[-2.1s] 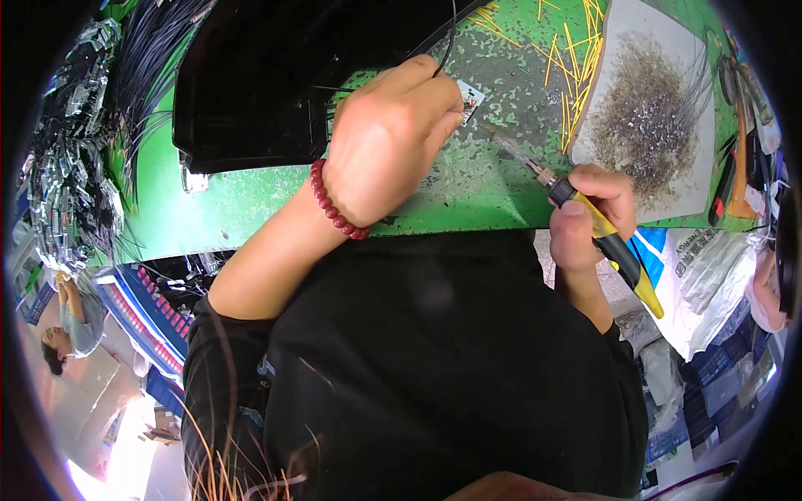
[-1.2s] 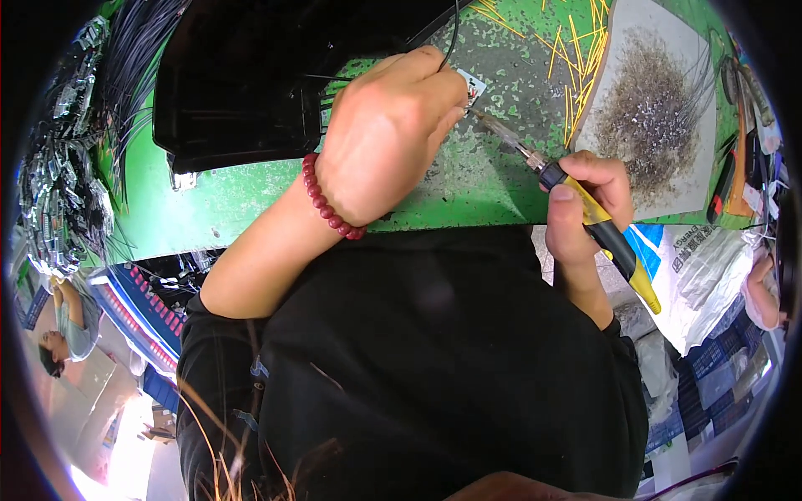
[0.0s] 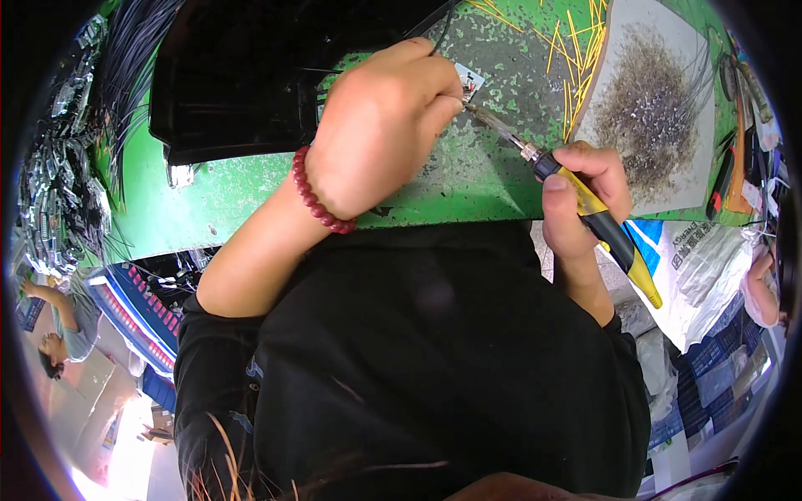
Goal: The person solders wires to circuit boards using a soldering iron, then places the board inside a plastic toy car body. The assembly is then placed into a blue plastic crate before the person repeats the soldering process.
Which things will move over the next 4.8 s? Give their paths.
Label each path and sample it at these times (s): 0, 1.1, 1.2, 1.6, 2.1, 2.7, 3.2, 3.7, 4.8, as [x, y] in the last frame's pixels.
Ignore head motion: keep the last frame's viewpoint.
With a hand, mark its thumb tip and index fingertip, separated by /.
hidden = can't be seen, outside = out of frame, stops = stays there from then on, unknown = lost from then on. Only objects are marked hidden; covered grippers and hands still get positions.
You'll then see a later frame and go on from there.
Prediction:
yellow and black soldering iron: [574, 192] [578, 197] [582, 197] [582, 199] [574, 194] [578, 197] [584, 177] [516, 102] [680, 118]
black plastic toy car body: [269, 60] [269, 60] [269, 60] [269, 60] [269, 60] [269, 60] [269, 60] [269, 60] outside
left hand: [446, 99]/[444, 94] [447, 98]/[446, 94] [448, 98]/[447, 94] [447, 101]/[441, 99] [449, 93]/[452, 94] [449, 93]/[451, 91] [449, 97]/[444, 98] [434, 85]/[429, 73] outside
right hand: [539, 179]/[556, 157] [551, 191]/[568, 165] [558, 193]/[574, 169] [556, 191]/[571, 168] [547, 183]/[563, 163] [552, 187]/[567, 164] [545, 182]/[594, 130] [474, 95]/[453, 66] [641, 43]/[690, 47]

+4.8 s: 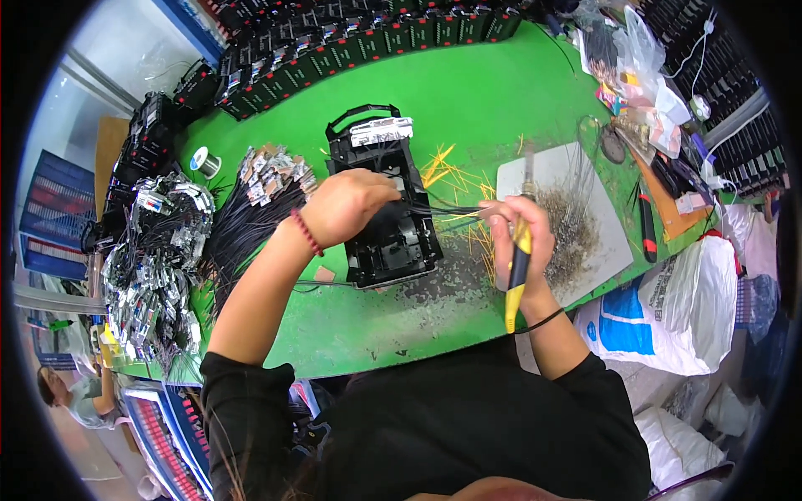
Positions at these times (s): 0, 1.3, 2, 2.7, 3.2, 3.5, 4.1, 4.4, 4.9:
yellow and black soldering iron: [523, 238] [456, 181] [414, 266] [431, 280] [458, 302] [475, 282] [426, 263] [411, 274] [401, 289]
black plastic toy car body: [382, 207] [324, 356] [237, 466] [242, 459] hidden hidden hidden hidden hidden
loose black wire: hidden hidden hidden hidden [278, 285] [278, 285] [339, 274] [302, 258] [298, 261]
left hand: [378, 201]/[394, 193] [287, 364]/[284, 347] [245, 479]/[249, 480] [240, 447]/[229, 461] [191, 421]/[185, 421] [338, 302]/[337, 290] [346, 291]/[344, 282] [368, 291]/[370, 291] [380, 290]/[378, 289]
right hand: [492, 216]/[506, 201] [420, 174]/[407, 150] [370, 254]/[363, 232] [389, 269]/[386, 247] [433, 299]/[430, 281] [448, 283]/[445, 266] [390, 277]/[390, 246] [377, 284]/[376, 252] [388, 295]/[370, 277]

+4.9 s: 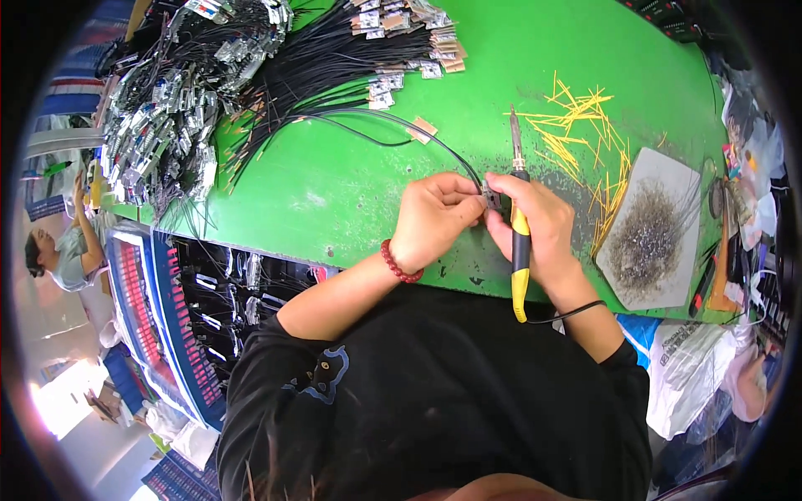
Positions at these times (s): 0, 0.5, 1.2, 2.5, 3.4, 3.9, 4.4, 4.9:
yellow and black soldering iron: [520, 213] [555, 205] [648, 279] [687, 322] [629, 294] [589, 286] [582, 281] [553, 261]
small white circuit board with long black wire: [490, 198] [494, 199] hidden [522, 218] stops
loose black wire: [401, 121] [450, 140] [566, 225] hidden hidden hidden hidden hidden
short yellow wires: hidden hidden hidden [553, 149] [507, 227] stops
left hand: [482, 199]/[478, 197] [480, 202]/[483, 194] [498, 220]/[518, 202] [540, 141]/[544, 138] [487, 229]/[491, 226] [494, 227]/[495, 230] unknown
right hand: [494, 211]/[495, 184] [519, 166]/[532, 151] [604, 225]/[616, 212] [689, 297]/[692, 279] [630, 289]/[629, 273] [574, 278]/[582, 265] [564, 274]/[574, 261] [532, 244]/[530, 228]

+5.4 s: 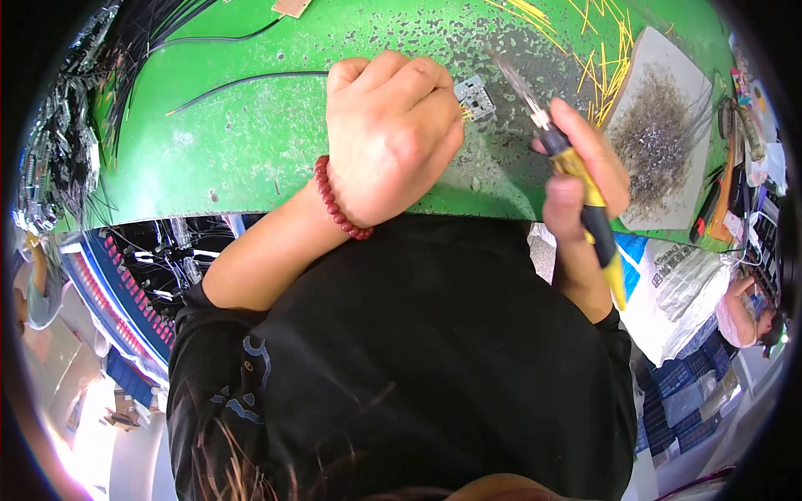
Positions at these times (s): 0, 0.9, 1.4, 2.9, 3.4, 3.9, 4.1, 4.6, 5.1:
yellow and black soldering iron: [570, 169] [587, 193] [551, 148] [580, 196] [590, 174] [526, 143] [480, 121] [520, 109] [519, 104]
small white circuit board with long black wire: [474, 99] [474, 99] [477, 99] [482, 92] [482, 92] [485, 100] [435, 96] [443, 86] [428, 83]
short yellow wires: [465, 114] [467, 111] [441, 120] hidden hidden [448, 121] [383, 90] [386, 106] [386, 106]
left hand: [445, 112]/[444, 117] [446, 111]/[445, 117] [396, 107]/[400, 88] [455, 103]/[452, 106] [457, 104]/[452, 108] [402, 93]/[395, 85] [359, 70]/[342, 66] unknown
right hand: [539, 170]/[549, 103] [559, 186]/[587, 152] [510, 112]/[505, 84] [552, 181]/[566, 161] [549, 161]/[577, 118] [486, 122]/[476, 90] [450, 113]/[441, 78] [488, 87]/[489, 59] [482, 85]/[486, 56]

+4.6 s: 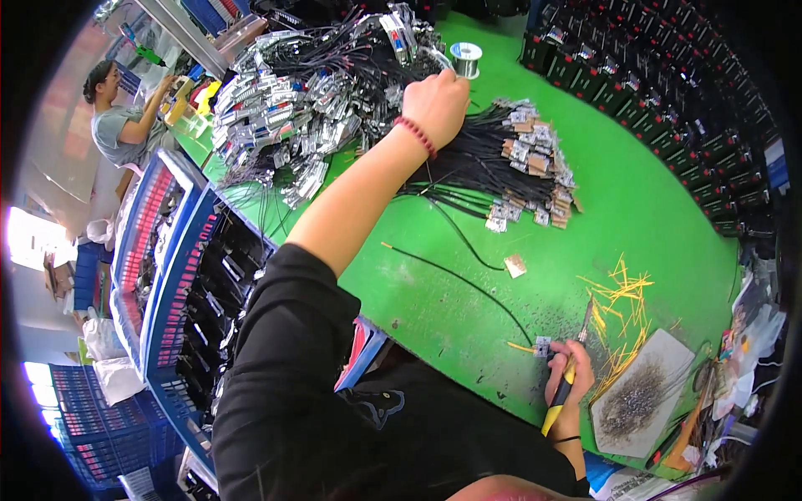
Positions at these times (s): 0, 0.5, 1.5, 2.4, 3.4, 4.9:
yellow and black soldering iron: [570, 369] [571, 367] [698, 371] [631, 358] [582, 379] [581, 373]
chrome light piece with black wires: hidden [422, 73] [697, 312] [609, 250] [430, 237] [430, 237]
left hand: [462, 103]/[455, 97] [415, 74]/[420, 49] [680, 305]/[683, 296] [615, 253]/[613, 250] [536, 359]/[539, 354] [536, 356]/[536, 354]
right hand: [560, 354]/[569, 340] [560, 353]/[569, 339] [683, 343]/[722, 318] [615, 337]/[634, 331] [556, 365]/[580, 351] [551, 362]/[579, 336]

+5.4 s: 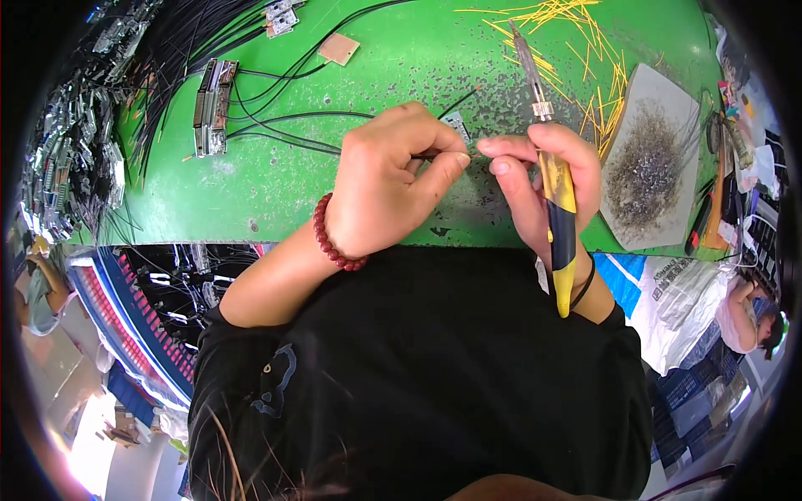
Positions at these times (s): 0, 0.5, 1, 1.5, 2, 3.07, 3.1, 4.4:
yellow and black soldering iron: [553, 169] [633, 220] [682, 261] [677, 258] [607, 231] [585, 209] [584, 210] [602, 209]
left hand: [455, 156]/[452, 154] [448, 138]/[457, 130] [450, 137]/[456, 133] [444, 136]/[447, 130] [471, 138]/[469, 132] [474, 134]/[473, 130] stops
right hand: [492, 164]/[521, 131] [641, 220]/[616, 158] [683, 235]/[684, 236] [680, 232]/[681, 233] [599, 222]/[602, 205] [569, 201]/[578, 183] [568, 199]/[577, 183] [590, 202]/[609, 172]

